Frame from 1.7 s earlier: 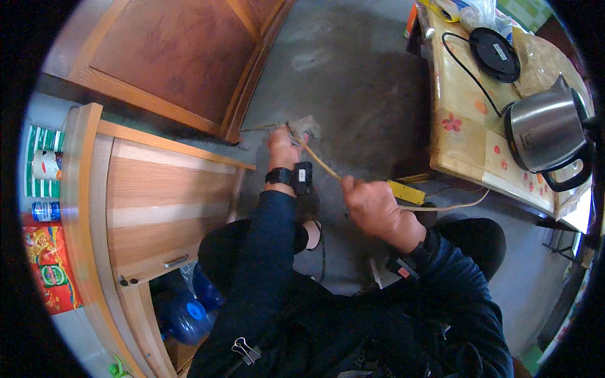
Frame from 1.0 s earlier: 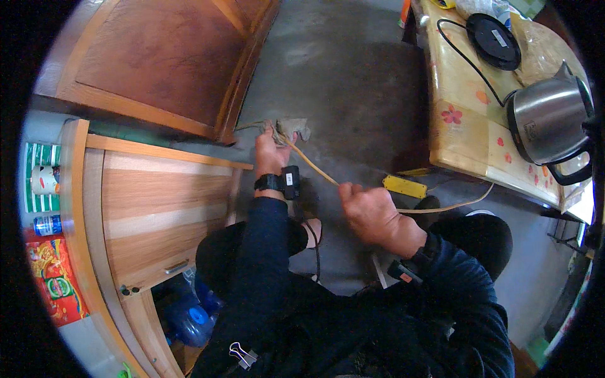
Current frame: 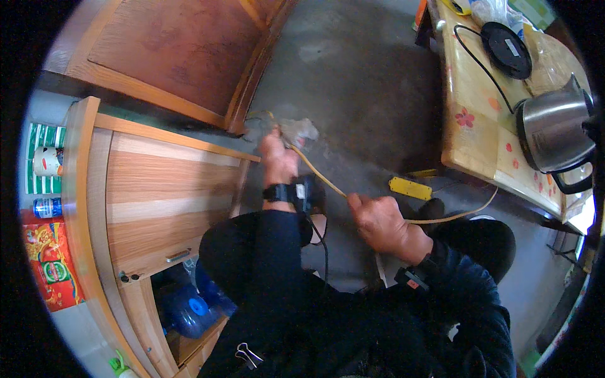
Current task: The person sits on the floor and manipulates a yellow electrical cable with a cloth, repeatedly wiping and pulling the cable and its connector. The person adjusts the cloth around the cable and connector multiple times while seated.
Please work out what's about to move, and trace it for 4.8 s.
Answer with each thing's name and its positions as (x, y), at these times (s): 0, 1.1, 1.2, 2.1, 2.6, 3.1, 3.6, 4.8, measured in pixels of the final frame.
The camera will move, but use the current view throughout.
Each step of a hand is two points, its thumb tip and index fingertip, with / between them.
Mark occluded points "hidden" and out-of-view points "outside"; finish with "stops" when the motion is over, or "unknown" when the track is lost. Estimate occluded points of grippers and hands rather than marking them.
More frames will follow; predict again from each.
yellow extension cable with socket block: (326, 180) (346, 182) (349, 179) (360, 182) (366, 178) (362, 178) (369, 188) (338, 193)
grey cloth rag: (298, 132) (325, 138) (329, 141) (319, 133) (361, 147) (362, 154) (354, 155) (269, 134)
left hand: (277, 124)/(285, 120) (303, 127)/(313, 125) (311, 131)/(319, 129) (298, 127)/(310, 121) (331, 134)/(346, 129) (330, 141)/(343, 135) (314, 142)/(333, 129) (236, 130)/(252, 112)
right hand: (359, 214)/(356, 205) (370, 208)/(375, 205) (368, 202)/(373, 200) (393, 197)/(397, 194) (376, 196)/(383, 192) (373, 192)/(378, 188) (376, 202)/(380, 200) (382, 222)/(383, 215)

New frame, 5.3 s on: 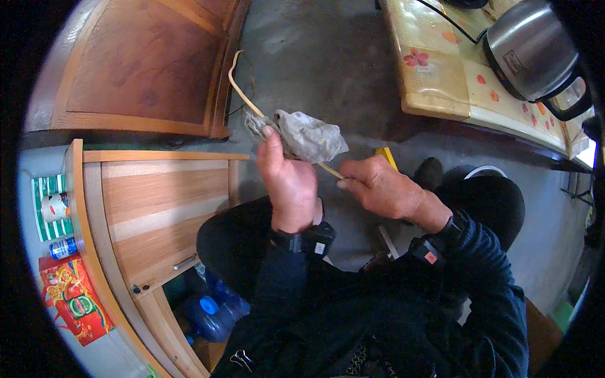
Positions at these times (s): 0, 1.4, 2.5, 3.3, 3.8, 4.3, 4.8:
yellow extension cable with socket block: (330, 170) (291, 167) (307, 158) (292, 154) (291, 135) (290, 145) (296, 141)
grey cloth rag: (302, 135) (222, 112) (255, 100) (212, 100) (199, 94) (198, 99) (219, 95)
left hand: (256, 127)/(277, 114) (191, 116)/(204, 99) (230, 91)/(242, 82) (181, 99)/(190, 86) (165, 96)/(176, 81) (167, 96)/(176, 85) (186, 94)/(198, 77)
right hand: (340, 185)/(346, 183) (346, 191)/(353, 186) (340, 184)/(345, 184) (349, 185)/(349, 178) (364, 154)/(363, 149) (358, 155)/(355, 164) (362, 148)/(357, 162)

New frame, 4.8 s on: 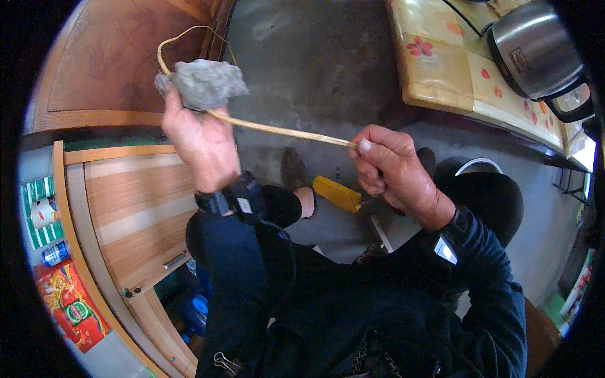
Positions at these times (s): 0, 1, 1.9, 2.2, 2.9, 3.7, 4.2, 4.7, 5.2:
yellow extension cable with socket block: (288, 132) (275, 77) (302, 115) (289, 110) (276, 115) (240, 79) (255, 74) (296, 102) (299, 102)
grey cloth rag: (204, 83) (344, 98) (269, 92) (246, 89) (230, 80) (321, 100) (324, 99) (270, 88) (277, 94)
left hand: (169, 83)/(182, 65) (343, 105)/(335, 95) (246, 83)/(247, 72) (217, 83)/(217, 73) (196, 68)/(198, 59) (325, 114)/(319, 104) (329, 109)/(322, 97) (254, 76)/(250, 65) (256, 89)/(269, 75)
right hand: (360, 140)/(354, 155) (357, 125)/(354, 138) (350, 146)/(348, 149) (347, 159)/(352, 136) (337, 161)/(322, 143) (337, 143)/(322, 153) (337, 143)/(326, 153) (347, 149)/(331, 161) (348, 145)/(328, 159)

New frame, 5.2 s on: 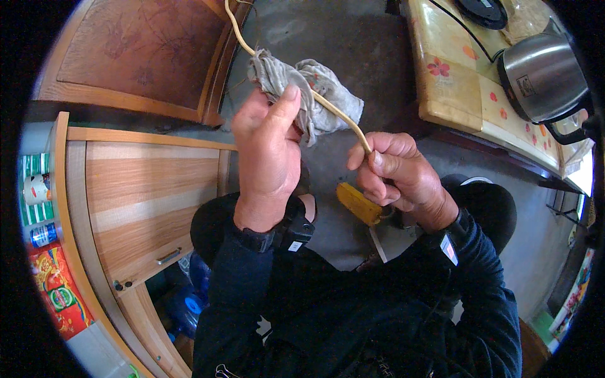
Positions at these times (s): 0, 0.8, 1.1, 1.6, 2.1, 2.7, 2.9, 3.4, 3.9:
yellow extension cable with socket block: (329, 106) (342, 121) (289, 65) (347, 73) (284, 84) (226, 50) (230, 52) (293, 115) (313, 119)
grey cloth rag: (307, 94) (314, 101) (338, 104) (363, 123) (345, 166) (334, 153) (329, 168) (329, 187) (331, 161)
left hand: (289, 87)/(300, 76) (317, 100)/(314, 84) (353, 122)/(341, 98) (364, 157)/(359, 127) (305, 84)/(335, 89) (237, 37)/(296, 39) (245, 44)/(290, 48) (198, 57)/(236, 50) (224, 57)/(254, 55)
right hand: (372, 152)/(349, 164) (359, 151)/(350, 152) (357, 144)/(359, 145) (361, 131)/(358, 132) (358, 164)/(340, 162) (331, 124)/(322, 130) (329, 144)/(321, 150) (330, 166)/(334, 173) (338, 158)/(343, 144)

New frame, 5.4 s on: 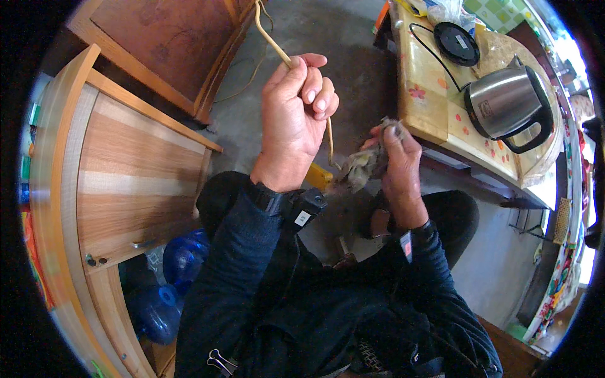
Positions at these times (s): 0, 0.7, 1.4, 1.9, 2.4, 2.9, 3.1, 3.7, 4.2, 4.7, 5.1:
yellow extension cable with socket block: (329, 128) (332, 131) (270, 52) (319, 126) (311, 127) (349, 105) (331, 141) (316, 140) (317, 141) (375, 82) (421, 72)
grey cloth rag: (369, 161) (355, 140) (332, 144) (323, 163) (324, 179) (336, 192) (333, 186) (317, 176) (327, 193) (343, 161) (378, 133)
left hand: (299, 55)/(326, 60) (294, 56)/(317, 61) (287, 55)/(309, 57) (281, 55)/(301, 57) (270, 46)/(294, 48) (343, 73)/(367, 86) (321, 66)/(343, 78) (285, 59)/(304, 70) (284, 59)/(301, 69) (332, 84)/(347, 92) (353, 124)/(371, 137)
right hand: (387, 126)/(373, 130) (396, 114)/(350, 117) (319, 151)/(332, 123) (318, 163)/(322, 144) (320, 175)/(323, 168) (332, 180)/(332, 174) (330, 165)/(333, 156) (324, 172)/(325, 162) (329, 181)/(330, 173) (355, 136)/(354, 130) (398, 99)/(390, 98)

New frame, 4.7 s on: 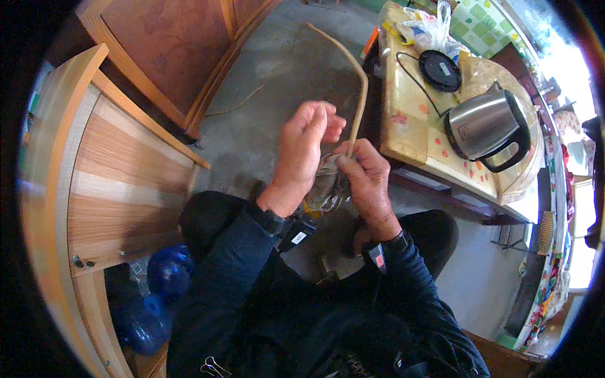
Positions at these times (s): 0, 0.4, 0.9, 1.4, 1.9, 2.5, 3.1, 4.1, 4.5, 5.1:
yellow extension cable with socket block: (360, 109) (403, 100) (347, 153) (343, 154) (370, 92) (348, 146) (330, 126) (324, 137) (324, 140) (345, 121)
grey cloth rag: (328, 181) (361, 156) (368, 100) (353, 109) (334, 135) (347, 108) (324, 142) (322, 183) (320, 184) (354, 193)
left hand: (321, 110)/(334, 117) (338, 148)/(355, 160) (337, 174)/(339, 181) (332, 179)/(331, 193) (331, 177)/(329, 189) (338, 183)/(336, 193) (331, 158)/(337, 174) (318, 96)/(332, 98) (322, 96)/(332, 106) (355, 136)/(359, 146)
right hand: (340, 159)/(339, 153) (381, 125)/(374, 124) (390, 68)/(382, 71) (368, 91)/(365, 77) (343, 98)/(344, 92) (360, 69)/(354, 77) (342, 116)/(334, 114) (332, 181)/(322, 163) (320, 185)/(314, 168) (360, 188)/(352, 171)

